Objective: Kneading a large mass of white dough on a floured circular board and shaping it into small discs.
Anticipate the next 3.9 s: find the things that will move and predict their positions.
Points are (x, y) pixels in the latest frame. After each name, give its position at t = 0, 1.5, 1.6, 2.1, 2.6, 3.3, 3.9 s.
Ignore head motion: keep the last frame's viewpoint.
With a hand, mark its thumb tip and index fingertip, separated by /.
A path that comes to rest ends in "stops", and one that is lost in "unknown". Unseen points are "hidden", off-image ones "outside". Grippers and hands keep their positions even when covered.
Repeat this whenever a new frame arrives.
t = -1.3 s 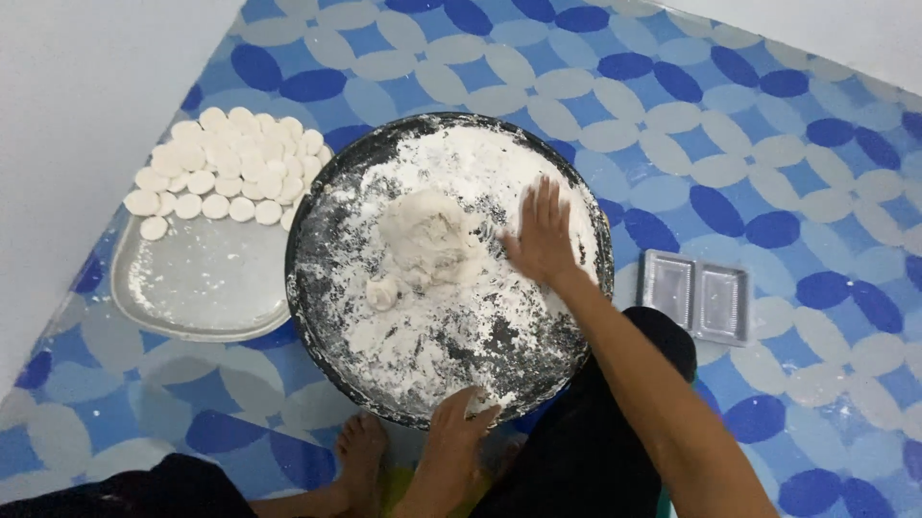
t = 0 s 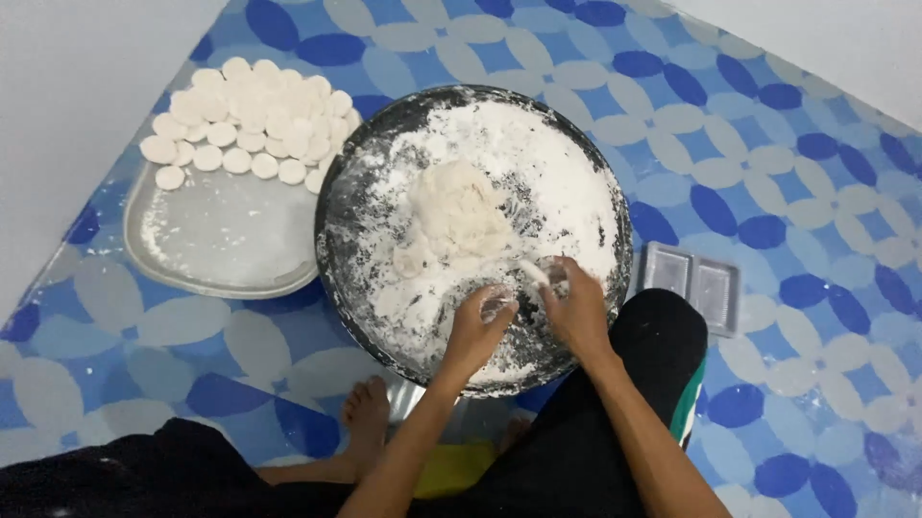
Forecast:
small piece of white dough: (534, 273) (502, 290) (508, 295) (500, 293) (499, 291) (506, 297) (506, 308)
left hand: (515, 302)/(505, 288) (505, 300)/(502, 287) (502, 301)/(507, 288) (484, 290)/(493, 280) (498, 289)/(492, 287) (504, 280)/(507, 281) (506, 293)/(506, 306)
right hand: (543, 287)/(551, 263) (505, 321)/(513, 255) (499, 345)/(527, 271) (506, 305)/(505, 280) (486, 323)/(491, 264) (510, 298)/(505, 291) (494, 328)/(502, 275)

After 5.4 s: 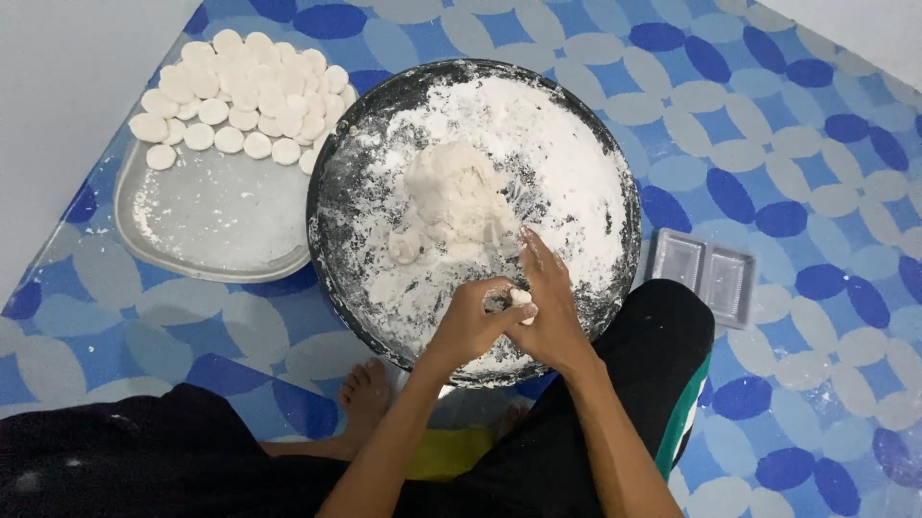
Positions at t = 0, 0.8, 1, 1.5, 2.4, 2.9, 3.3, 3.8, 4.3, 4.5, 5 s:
small piece of white dough: (523, 304) (516, 311) (522, 314) (531, 302) (514, 285) (529, 292) (508, 298) (515, 296) (497, 293) (503, 302) (503, 281)
left hand: (524, 301)/(517, 317) (515, 295)/(521, 308) (532, 314)/(533, 300) (540, 306)/(537, 298) (521, 285)/(522, 294) (542, 302)/(518, 330) (516, 291)/(493, 322) (499, 311)/(515, 288) (491, 279)/(490, 308) (492, 288)/(499, 299) (519, 282)/(510, 263)
right hand: (499, 308)/(517, 236) (493, 321)/(506, 246) (498, 310)/(496, 276) (502, 292)/(504, 257) (507, 309)/(516, 233) (512, 291)/(504, 245) (490, 326)/(497, 251) (493, 290)/(490, 279) (490, 311)/(496, 249) (490, 318)/(485, 281) (498, 315)/(519, 236)

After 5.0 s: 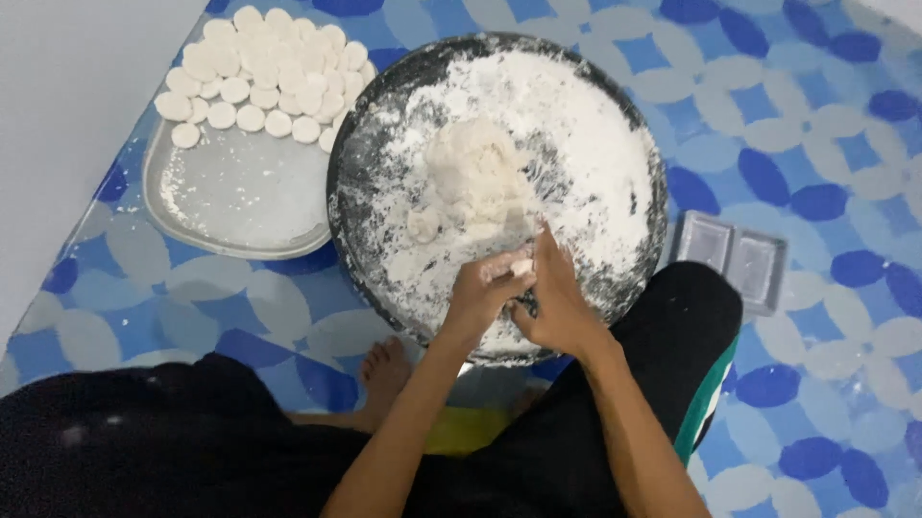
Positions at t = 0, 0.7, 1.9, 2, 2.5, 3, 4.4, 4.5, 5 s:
small piece of white dough: (521, 266) (532, 256) (528, 259) (523, 250) (543, 258) (540, 259) (541, 264) stops
left hand: (538, 267)/(528, 249) (519, 242)/(528, 252) (527, 247)/(519, 243) (516, 248)/(515, 240) (534, 256)/(543, 249) (531, 256)/(536, 261) (529, 255)/(542, 268) (532, 250)/(546, 272) (539, 263)/(538, 253)
right hand: (516, 301)/(538, 220) (531, 267)/(532, 245) (540, 264)/(528, 236) (533, 267)/(522, 236) (548, 257)/(539, 253) (550, 276)/(552, 232) (531, 280)/(539, 244) (530, 281)/(535, 251) (547, 273)/(535, 239)

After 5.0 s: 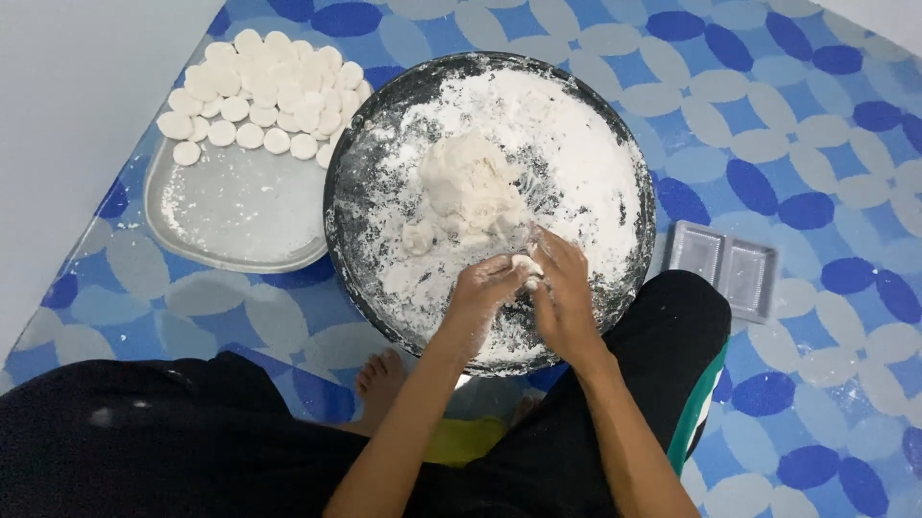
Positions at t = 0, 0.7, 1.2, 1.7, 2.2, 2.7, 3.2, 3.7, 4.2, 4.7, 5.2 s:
left hand: (529, 266)/(528, 257) (521, 261)/(522, 262) (528, 264)/(526, 249) (515, 261)/(527, 294) (408, 262)/(389, 234) (377, 272)/(339, 236) (367, 279)/(337, 241) stops
right hand: (536, 275)/(523, 242) (522, 281)/(513, 248) (530, 271)/(511, 251) (523, 289)/(534, 247) (550, 252)/(554, 211) (508, 294)/(552, 262) (518, 260)/(557, 229) (538, 245)/(570, 207) (538, 238)/(576, 210) (523, 232)/(566, 201) (510, 240)/(550, 201)

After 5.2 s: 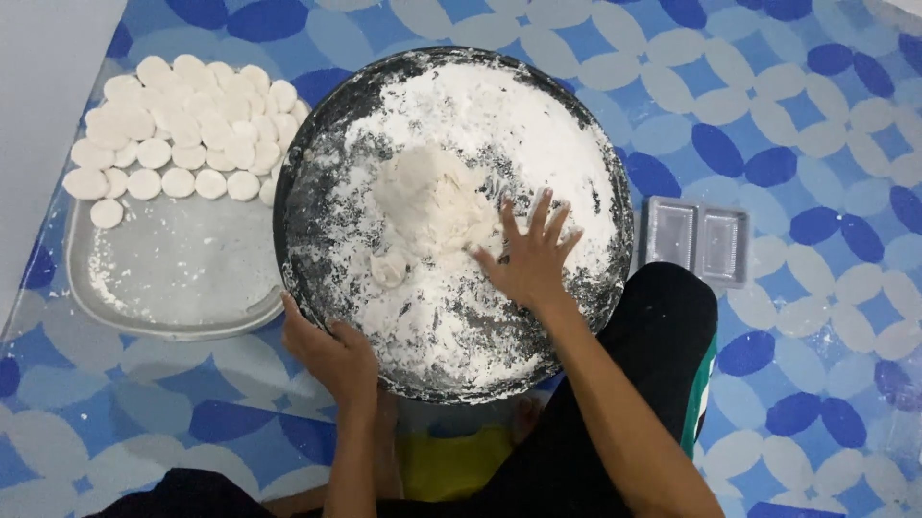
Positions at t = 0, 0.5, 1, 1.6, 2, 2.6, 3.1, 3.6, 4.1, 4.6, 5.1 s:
right hand: (471, 251)/(505, 201) (482, 224)/(526, 186) (471, 235)/(520, 190) (464, 237)/(500, 194) (460, 246)/(496, 201) (470, 243)/(506, 198) (474, 345)/(495, 287) (561, 284)/(559, 273) (520, 264)/(526, 273) (514, 266)/(523, 251) (516, 272)/(505, 248)

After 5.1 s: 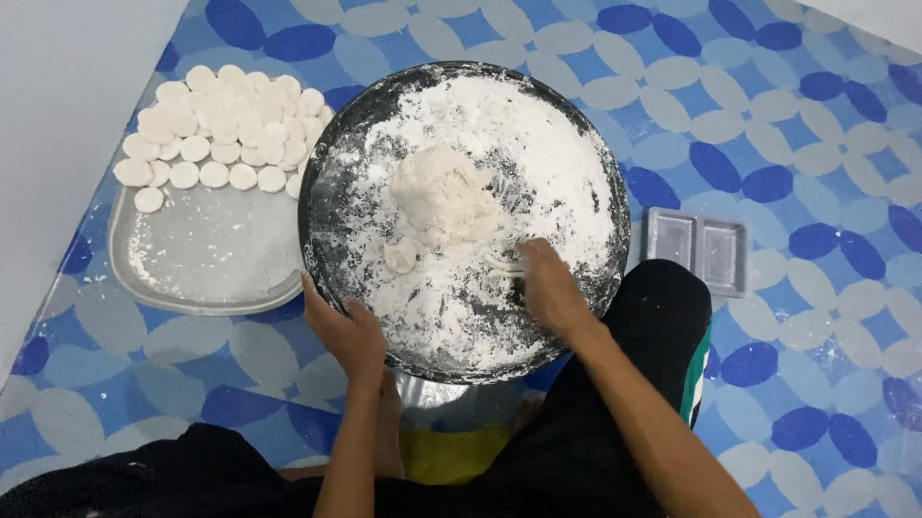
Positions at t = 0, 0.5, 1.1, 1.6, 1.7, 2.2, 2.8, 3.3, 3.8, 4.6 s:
small piece of white dough: (509, 268) (519, 277) (515, 262) (521, 224) (532, 215) hidden hidden hidden (519, 224) hidden
right hand: (523, 271)/(514, 248) (525, 268)/(525, 260) (517, 266)/(526, 247) (530, 220)/(527, 211) (525, 231)/(524, 214) (490, 256)/(522, 218) (464, 305)/(504, 260) (452, 296)/(494, 245) (469, 256)/(510, 209) (457, 306)/(496, 262)

